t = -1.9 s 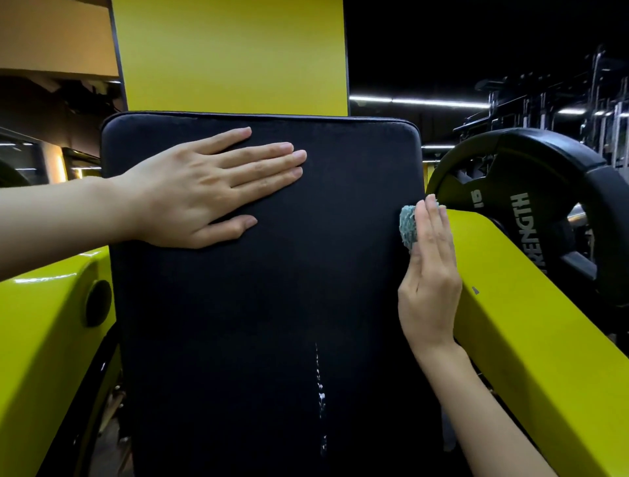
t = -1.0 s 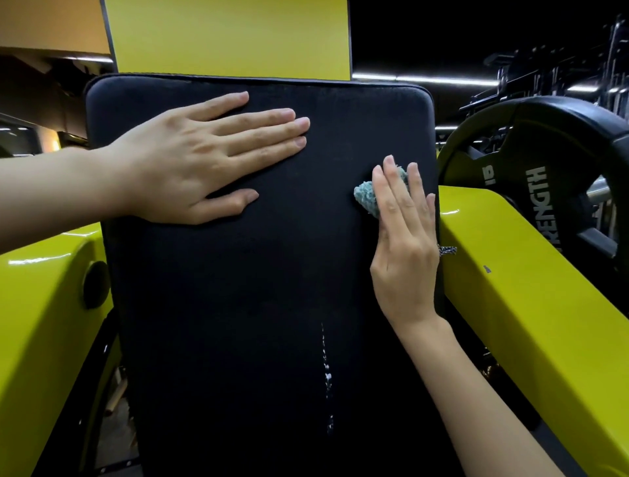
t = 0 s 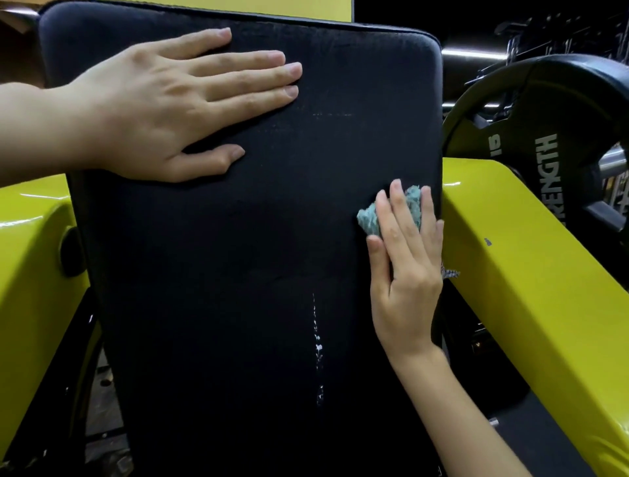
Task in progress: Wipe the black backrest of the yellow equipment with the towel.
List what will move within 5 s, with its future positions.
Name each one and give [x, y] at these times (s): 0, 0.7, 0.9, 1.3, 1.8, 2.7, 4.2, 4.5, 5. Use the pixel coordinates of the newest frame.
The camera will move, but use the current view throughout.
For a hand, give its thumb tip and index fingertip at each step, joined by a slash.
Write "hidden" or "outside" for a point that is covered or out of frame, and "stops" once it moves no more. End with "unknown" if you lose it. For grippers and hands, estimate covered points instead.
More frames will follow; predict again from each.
small teal towel: [391, 211] [383, 198] [366, 255] [346, 271] [330, 259] [270, 324] [175, 291] [274, 280] [140, 306]
left hand: [243, 140]/[291, 73] [244, 138]/[290, 72] [243, 137]/[289, 73] [244, 148]/[287, 82] [233, 190]/[275, 126] [235, 187]/[276, 125] [210, 194]/[270, 158] stops
right hand: [377, 230]/[386, 195] [374, 220]/[380, 182] [355, 275]/[359, 238] [335, 286]/[339, 248] [318, 279]/[320, 239] [263, 337]/[252, 299] [177, 310]/[164, 261] [258, 300]/[272, 259] [145, 322]/[125, 272]

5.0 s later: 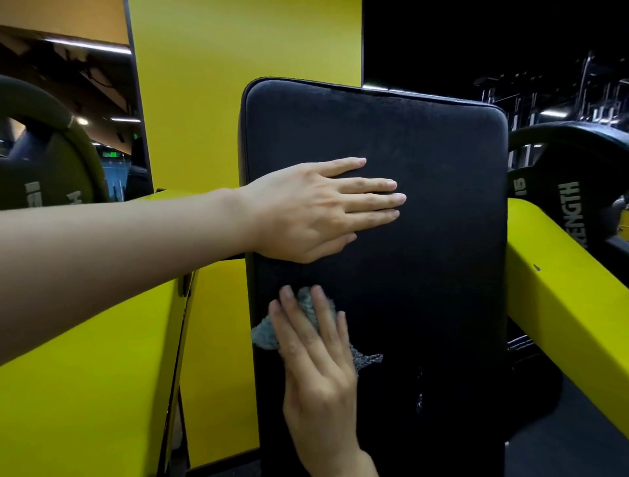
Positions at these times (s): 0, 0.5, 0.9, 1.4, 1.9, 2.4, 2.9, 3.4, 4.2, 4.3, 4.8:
small teal towel: [295, 322] [324, 308] [294, 339] [417, 309] [355, 349] [442, 322] [382, 358] [444, 334] [489, 324] [491, 324] [462, 372]
left hand: [358, 228]/[395, 200] [360, 230]/[397, 204] [358, 228]/[396, 203] [361, 232]/[400, 204] [373, 242]/[411, 210] [382, 252]/[419, 216] [400, 262]/[432, 222] [415, 274]/[446, 233] [425, 280]/[457, 240] [427, 281]/[458, 241] [432, 286]/[463, 245]
right hand: [294, 336]/[285, 292] [318, 328]/[319, 284] [297, 350]/[277, 314] [405, 328]/[415, 291] [355, 361]/[347, 324] [427, 338]/[436, 305] [384, 367]/[371, 335] [437, 348]/[441, 316] [485, 338]/[488, 308] [487, 338]/[489, 309] [457, 384]/[464, 354]

